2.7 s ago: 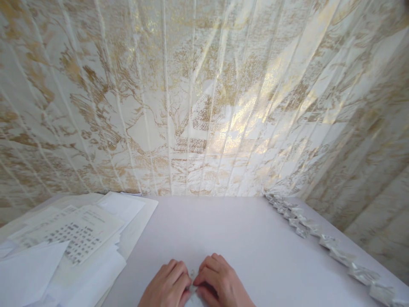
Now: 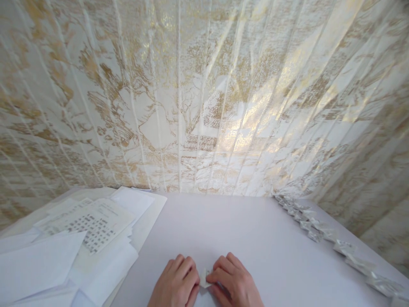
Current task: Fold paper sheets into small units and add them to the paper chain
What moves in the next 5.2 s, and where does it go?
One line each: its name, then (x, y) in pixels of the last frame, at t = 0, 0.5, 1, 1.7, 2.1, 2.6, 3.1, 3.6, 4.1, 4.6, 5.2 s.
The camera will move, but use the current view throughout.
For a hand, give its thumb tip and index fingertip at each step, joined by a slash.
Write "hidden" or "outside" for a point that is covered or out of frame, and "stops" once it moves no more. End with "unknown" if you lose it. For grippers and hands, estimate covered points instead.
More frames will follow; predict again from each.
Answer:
small folded paper unit: (204, 279) (207, 277) (205, 276) (206, 278) (205, 279) (203, 286) (202, 290) (207, 262) (204, 272) (208, 276) (208, 268)
left hand: (189, 282)/(195, 290) (197, 278)/(198, 284) (197, 276)/(196, 282) (192, 274)/(196, 276) (195, 277)/(205, 266) (194, 290)/(202, 289) (198, 280)/(198, 290) (196, 259)/(194, 267) (203, 276)/(203, 261) (204, 281)/(207, 277) (196, 274)/(199, 286)
right hand: (211, 283)/(208, 287) (212, 281)/(214, 285) (215, 279)/(215, 279) (220, 280)/(213, 274) (219, 282)/(211, 274) (219, 289)/(211, 287) (206, 283)/(208, 290) (220, 257)/(220, 266) (215, 270)/(216, 271) (207, 275)/(213, 286) (224, 267)/(217, 270)

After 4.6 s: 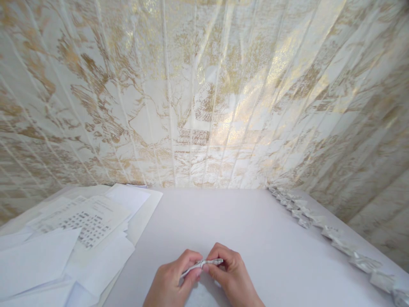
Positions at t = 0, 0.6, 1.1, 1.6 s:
left hand: (199, 268)/(201, 265) (192, 263)/(194, 273) (196, 268)/(196, 274) (197, 271)/(195, 278)
right hand: (201, 263)/(207, 273) (218, 255)/(211, 258) (213, 263)/(203, 261) (216, 255)/(205, 248)

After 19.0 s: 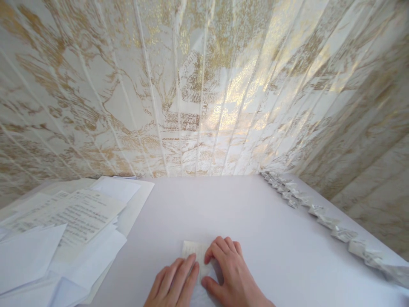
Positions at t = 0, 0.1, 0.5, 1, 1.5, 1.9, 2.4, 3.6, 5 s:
cream printed paper sheet: (195, 258) (196, 258) (196, 260) (195, 264) (193, 267) (192, 266) (193, 267) (191, 264) (199, 275)
right hand: (211, 279)/(207, 267) (212, 278)/(205, 268) (212, 282)/(203, 269) (214, 280)/(202, 271) (200, 299)/(195, 282) (202, 282)/(197, 279) (208, 283)/(198, 275) (195, 282)/(185, 287) (217, 271)/(195, 263)

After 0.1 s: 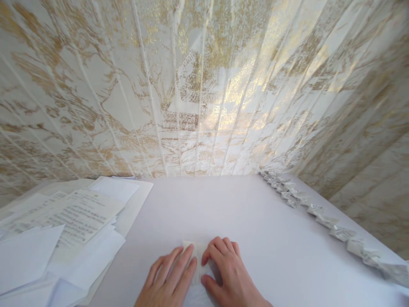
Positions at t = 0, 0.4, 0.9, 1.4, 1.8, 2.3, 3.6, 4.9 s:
cream printed paper sheet: (196, 258) (195, 260) (194, 264) (193, 267) (191, 266) (192, 267) (191, 264) (198, 275)
right hand: (212, 278)/(204, 268) (212, 282)/(202, 269) (214, 280)/(202, 271) (199, 299)/(195, 282) (201, 282)/(196, 279) (207, 283)/(198, 275) (194, 282)/(184, 287) (216, 271)/(194, 263)

